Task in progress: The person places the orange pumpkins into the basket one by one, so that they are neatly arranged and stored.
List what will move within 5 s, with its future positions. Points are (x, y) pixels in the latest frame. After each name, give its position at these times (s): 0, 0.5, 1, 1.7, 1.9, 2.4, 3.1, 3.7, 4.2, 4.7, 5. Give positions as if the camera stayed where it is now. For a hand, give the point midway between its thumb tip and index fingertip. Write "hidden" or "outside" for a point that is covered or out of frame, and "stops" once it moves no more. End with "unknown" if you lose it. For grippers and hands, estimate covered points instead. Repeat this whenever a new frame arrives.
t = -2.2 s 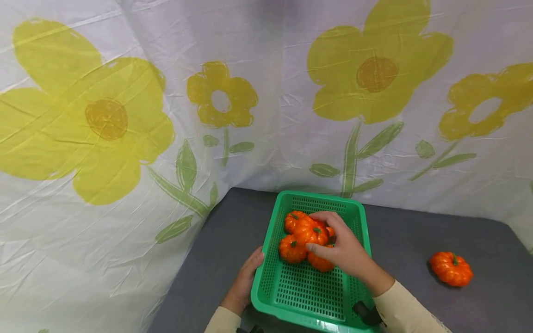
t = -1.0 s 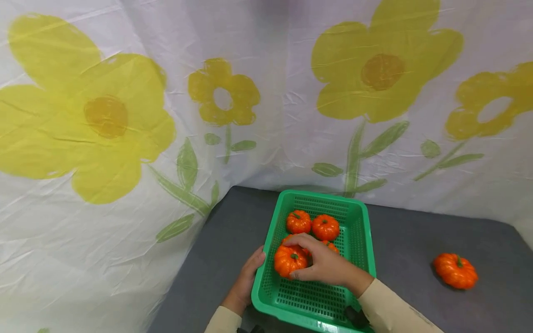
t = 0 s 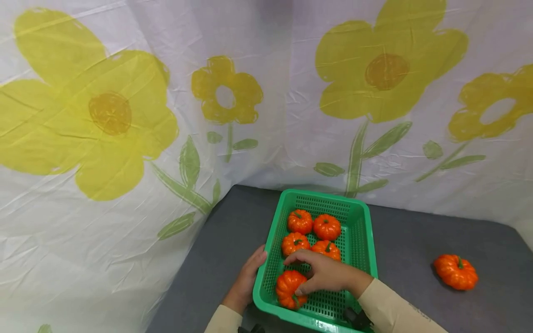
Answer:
right hand: (285, 277) (287, 270) (287, 264) (296, 248) (302, 240) (313, 232) (332, 231) (359, 228) (379, 232) (401, 238) (430, 239)

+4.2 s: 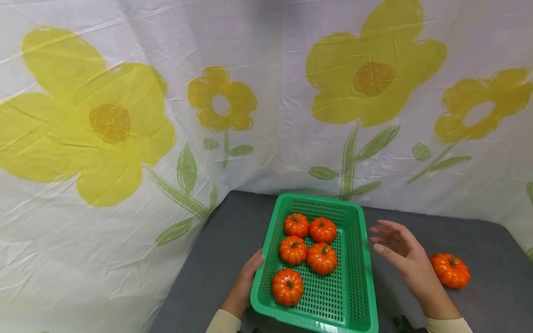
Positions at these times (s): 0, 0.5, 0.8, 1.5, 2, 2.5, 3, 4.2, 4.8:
small orange pumpkin: (450, 271) (450, 271) (450, 271) (450, 271) (450, 271) (448, 269) (448, 269) (450, 273) (430, 268)
right hand: (372, 232) (394, 237) (421, 238) (459, 245) (464, 251) (446, 257) (447, 259) (450, 262) (429, 256)

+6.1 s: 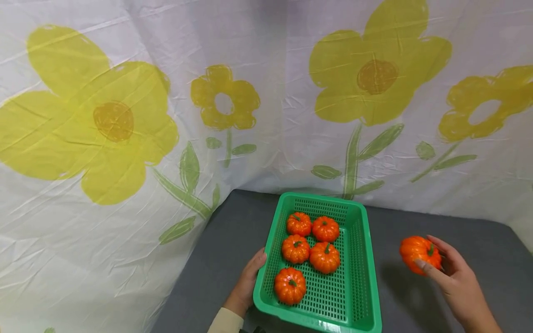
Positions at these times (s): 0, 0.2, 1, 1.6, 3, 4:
small orange pumpkin: (420, 255) (416, 254) (388, 256) (361, 265) (318, 272) (319, 284)
right hand: (413, 246) (409, 245) (383, 248) (354, 258) (308, 265) (308, 278)

